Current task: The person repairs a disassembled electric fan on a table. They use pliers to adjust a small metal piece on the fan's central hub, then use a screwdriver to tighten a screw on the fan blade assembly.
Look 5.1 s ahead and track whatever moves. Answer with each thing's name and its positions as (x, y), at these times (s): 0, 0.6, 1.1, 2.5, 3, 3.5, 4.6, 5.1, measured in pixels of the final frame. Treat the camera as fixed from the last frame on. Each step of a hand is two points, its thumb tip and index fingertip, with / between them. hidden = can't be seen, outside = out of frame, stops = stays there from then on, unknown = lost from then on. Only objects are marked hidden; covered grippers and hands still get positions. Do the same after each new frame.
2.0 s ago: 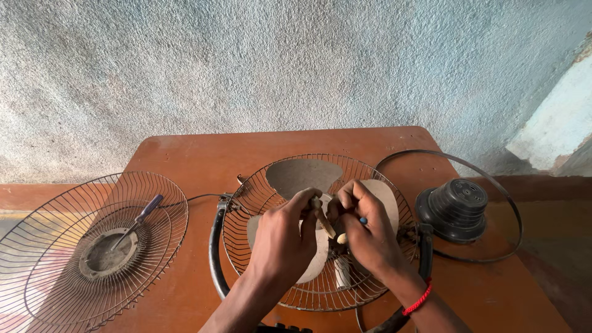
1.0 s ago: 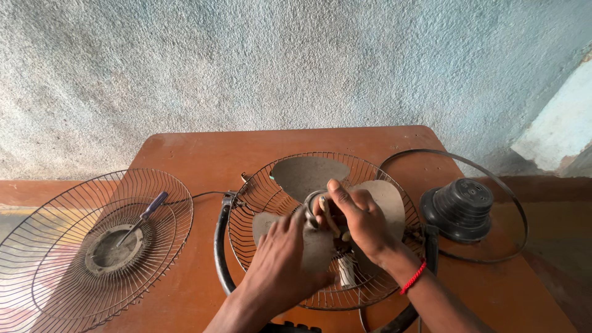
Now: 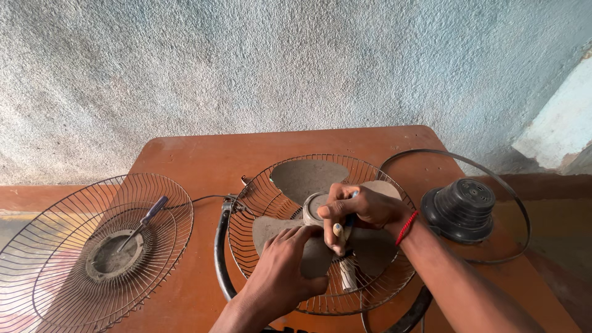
left hand: (320, 282)/(321, 231) (327, 246)/(321, 233) (316, 223)/(318, 213) (332, 276)/(318, 251) (327, 275)/(310, 262) (329, 274)/(319, 251) (333, 220)/(332, 199) (325, 217)/(321, 208)
right hand: (326, 213)/(332, 241) (341, 209)/(346, 200) (339, 220)/(344, 213) (336, 188)/(324, 227) (328, 223)/(332, 250) (345, 148)/(366, 188) (333, 209)/(356, 230) (335, 212)/(357, 233)

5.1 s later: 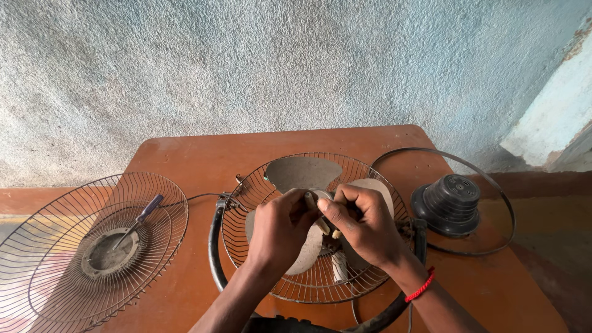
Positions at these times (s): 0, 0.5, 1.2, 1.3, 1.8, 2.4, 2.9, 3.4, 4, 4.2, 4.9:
left hand: (315, 212)/(311, 204) (315, 209)/(313, 204) (315, 207)/(310, 201) (316, 206)/(310, 203) (315, 209)/(315, 212) (322, 264)/(307, 256) (315, 261)/(301, 254) (337, 242)/(301, 210) (348, 246)/(343, 189) (349, 243)/(346, 185) (355, 229)/(338, 188)
right hand: (323, 207)/(345, 226) (326, 190)/(323, 201) (340, 201)/(340, 191) (341, 203)/(338, 193) (332, 184)/(311, 191) (325, 182)/(313, 218) (316, 204)/(323, 235) (307, 186)/(323, 214) (350, 164)/(321, 182) (347, 165)/(325, 182) (359, 211)/(349, 192)

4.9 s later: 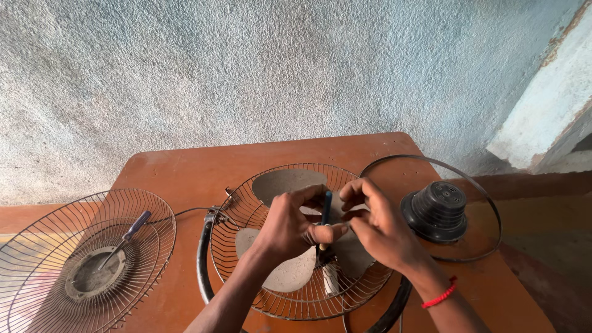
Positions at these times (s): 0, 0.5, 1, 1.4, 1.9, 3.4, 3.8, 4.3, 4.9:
left hand: (347, 237)/(330, 196) (351, 228)/(317, 196) (336, 225)/(318, 217) (312, 213)/(306, 210) (302, 209)/(298, 197) (336, 229)/(318, 185) (333, 222)/(311, 188) (312, 218)/(308, 216) (309, 213)/(304, 210)
right hand: (351, 219)/(341, 200) (326, 239)/(330, 233) (330, 238)/(315, 215) (332, 231)/(322, 217) (337, 230)/(331, 225) (339, 230)/(317, 181) (333, 233)/(313, 198) (333, 225)/(329, 214) (336, 223)/(338, 216)

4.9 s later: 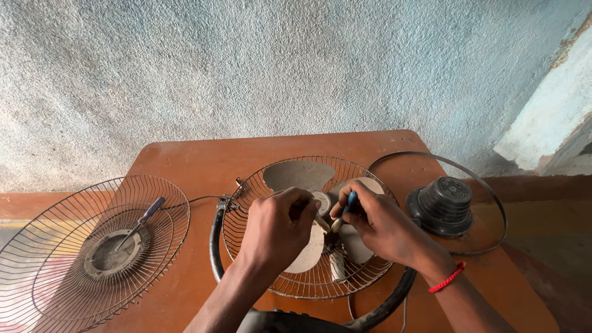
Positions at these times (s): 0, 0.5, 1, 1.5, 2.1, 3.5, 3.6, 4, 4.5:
left hand: (316, 204)/(311, 202) (316, 206)/(313, 202) (324, 213)/(321, 209) (348, 229)/(334, 223) (321, 207)/(319, 197) (334, 220)/(332, 211) (338, 223)/(335, 212) (333, 209)/(329, 196) (308, 200)/(305, 191)
right hand: (342, 215)/(343, 208) (341, 226)/(341, 219) (338, 219)/(344, 213) (332, 210)/(334, 209) (339, 221)/(338, 214) (337, 209)/(337, 210) (338, 209)/(335, 208) (332, 210)/(336, 203) (344, 223)/(350, 220)

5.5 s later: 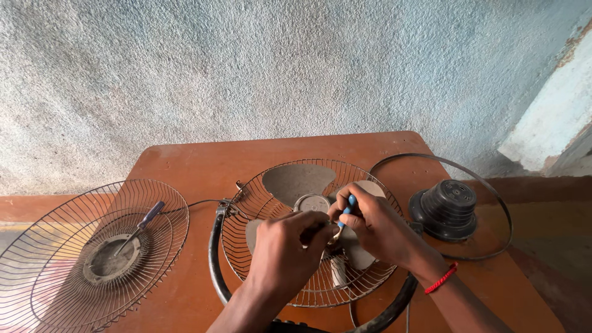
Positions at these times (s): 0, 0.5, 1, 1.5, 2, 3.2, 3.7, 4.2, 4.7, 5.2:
left hand: (329, 230)/(328, 220) (338, 230)/(336, 218) (342, 223)/(334, 213) (322, 205)/(319, 198) (312, 204)/(307, 201) (341, 226)/(333, 220) (333, 219)/(330, 212) (318, 205)/(315, 201) (312, 202)/(312, 192) (315, 203)/(315, 202)
right hand: (338, 214)/(345, 211) (322, 244)/(328, 199) (332, 236)/(316, 203) (345, 231)/(343, 224) (332, 226)/(340, 221) (312, 197)/(336, 194) (329, 194)/(331, 199) (336, 207)/(338, 205) (341, 215)/(347, 213) (339, 214)/(345, 211)

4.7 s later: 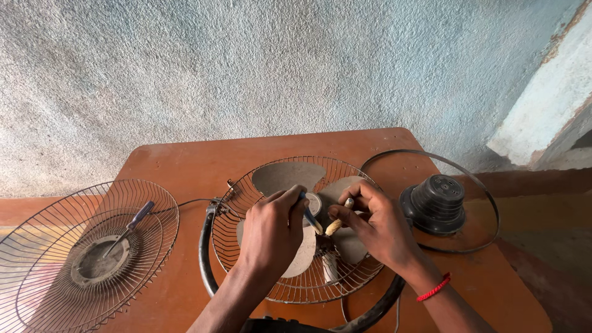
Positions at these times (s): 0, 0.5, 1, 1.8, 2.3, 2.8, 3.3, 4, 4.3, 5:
left hand: (304, 200)/(304, 189) (306, 200)/(306, 199) (302, 200)/(303, 194) (306, 207)/(305, 206) (321, 211)/(319, 211) (331, 218)/(330, 208) (324, 214)/(324, 206) (307, 200)/(295, 199) (308, 202)/(300, 200) (314, 214)/(305, 207)
right hand: (333, 212)/(339, 210) (330, 211)/(336, 208) (333, 211)/(340, 206) (325, 203)/(334, 197) (320, 193)/(325, 193) (317, 185)/(306, 189) (312, 181)/(294, 201) (328, 221)/(319, 219) (333, 224)/(328, 223) (332, 214)/(329, 213)

